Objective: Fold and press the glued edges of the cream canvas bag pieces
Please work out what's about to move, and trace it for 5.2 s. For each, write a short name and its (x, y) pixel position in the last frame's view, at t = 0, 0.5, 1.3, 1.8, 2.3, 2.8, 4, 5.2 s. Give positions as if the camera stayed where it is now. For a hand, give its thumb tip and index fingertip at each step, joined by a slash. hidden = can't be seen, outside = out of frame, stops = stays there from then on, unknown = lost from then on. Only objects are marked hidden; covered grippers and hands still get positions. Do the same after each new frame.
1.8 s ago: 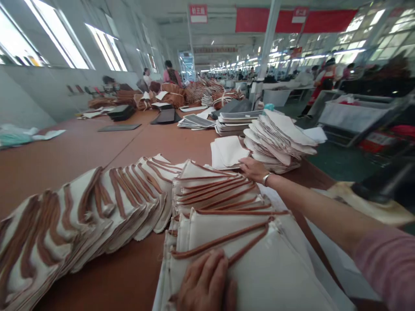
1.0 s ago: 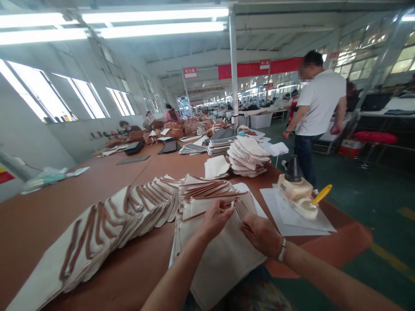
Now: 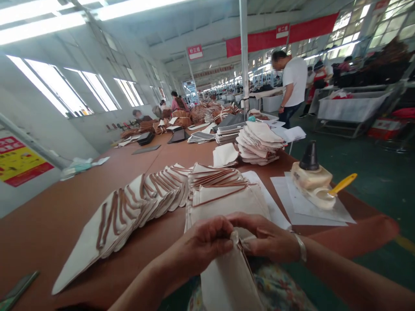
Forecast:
cream canvas bag piece with brown trim: (228, 278) (223, 291) (226, 283) (232, 286) (234, 287) (239, 284) (241, 280) (242, 290)
left hand: (234, 245)/(231, 244) (222, 256)/(219, 261) (226, 247)/(223, 258) (220, 251)/(222, 260) (232, 245)/(226, 257) (233, 255)/(230, 265) (224, 253)/(229, 259) (237, 253)/(233, 271)
right hand: (243, 246)/(231, 231) (224, 252)/(230, 258) (221, 255)/(228, 248) (228, 251)/(229, 250) (238, 253)/(235, 260) (237, 242)/(245, 254) (231, 249)/(240, 265) (238, 257)/(242, 265)

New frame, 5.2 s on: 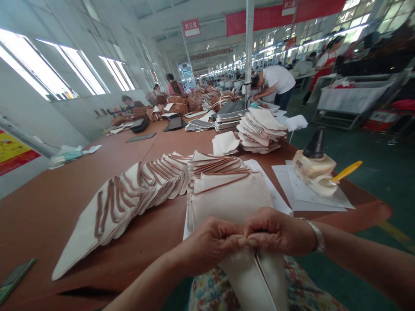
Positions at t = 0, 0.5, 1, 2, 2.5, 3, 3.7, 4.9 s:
cream canvas bag piece with brown trim: (257, 276) (278, 263) (251, 267) (254, 266) (245, 227) (254, 254) (265, 269) hidden
left hand: (251, 240)/(243, 257) (232, 271)/(215, 269) (222, 258)/(215, 255) (257, 242)/(249, 246) unknown
right hand: (251, 244)/(253, 251) (268, 200)/(275, 210) (260, 280)/(271, 249) (260, 234)/(265, 246) (255, 232)/(254, 228) (274, 241)/(267, 243) (262, 229)/(271, 242) (262, 233)/(263, 231)

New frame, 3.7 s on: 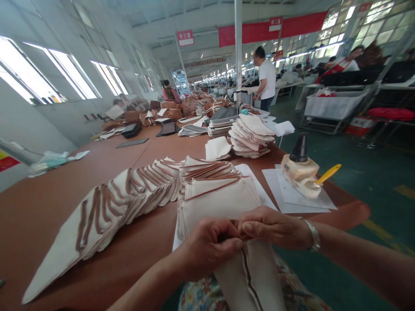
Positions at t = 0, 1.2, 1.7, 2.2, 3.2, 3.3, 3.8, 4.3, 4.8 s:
cream canvas bag piece with brown trim: (250, 275) hidden (226, 226) (213, 132) (217, 145) stops
cream canvas bag piece with brown trim: (219, 200) (219, 200) (219, 200) (219, 200) (219, 275) (211, 288) (203, 297) (213, 284) (216, 281)
right hand: (244, 234)/(254, 246) (243, 238)/(247, 236) (222, 237)/(216, 231) (228, 140)/(229, 140) (223, 255)/(213, 239) (213, 261)/(214, 254) (201, 253)/(205, 260) (205, 246)/(206, 247) (211, 244)/(210, 245)

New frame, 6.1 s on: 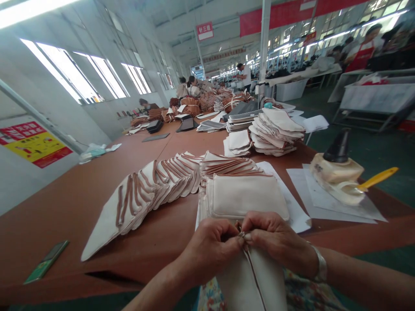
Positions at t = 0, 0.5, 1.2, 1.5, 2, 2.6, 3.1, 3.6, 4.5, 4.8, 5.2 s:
cream canvas bag piece with brown trim: (253, 278) (255, 282) (259, 285) (261, 287) (260, 282) (260, 280) (273, 278) (278, 276) (280, 276) stops
left hand: (247, 241)/(242, 250) (243, 249)/(246, 257) (252, 251)/(241, 262) (254, 256)/(245, 265) (238, 253)/(233, 268) (237, 259)/(226, 269) (276, 264)/(263, 246) (271, 250)/(263, 244) (256, 237)/(258, 249) (252, 239)/(257, 242) (253, 237)/(259, 250)
right hand: (248, 239)/(247, 244) (254, 246)/(250, 251) (263, 233)/(262, 246) (267, 261)/(273, 265) (265, 245)/(272, 251) (268, 240)/(276, 244) (254, 239)/(252, 228) (269, 235)/(283, 246) (268, 238)/(270, 242) (266, 235)/(267, 240) (270, 240)/(272, 244)

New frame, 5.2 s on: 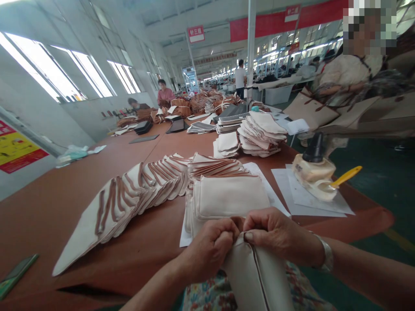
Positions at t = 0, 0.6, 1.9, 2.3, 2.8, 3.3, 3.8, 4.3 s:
cream canvas bag piece with brown trim: (256, 276) (257, 279) (261, 284) (264, 283) (263, 283) (268, 287) (262, 290) (247, 263)
left hand: (230, 237)/(234, 250) (246, 239)/(240, 254) (247, 245)/(241, 256) (237, 255)/(239, 249) (238, 247)/(244, 252) (236, 269)/(244, 255) (253, 252)/(236, 269) (220, 232)/(221, 250)
right hand: (246, 240)/(248, 244) (246, 239)/(247, 242) (253, 244)/(261, 253) (256, 242)/(258, 256) (252, 243)/(255, 257) (257, 255)/(260, 261) (259, 260)/(264, 266) (261, 235)/(240, 190)

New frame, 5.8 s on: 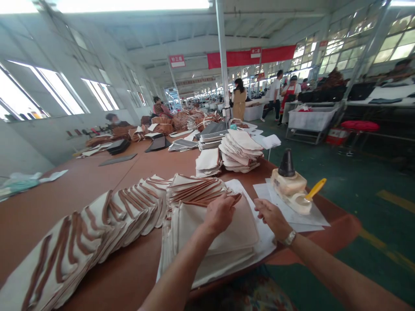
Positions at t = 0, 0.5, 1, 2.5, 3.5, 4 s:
cream canvas bag piece with brown trim: (217, 223) outside outside outside outside outside
left hand: (233, 209)/(236, 209) outside outside outside (197, 298)/outside outside
right hand: (256, 204)/(253, 201) (210, 300)/(208, 305) outside (192, 303)/(204, 308) (217, 309)/outside (214, 275)/(223, 300)

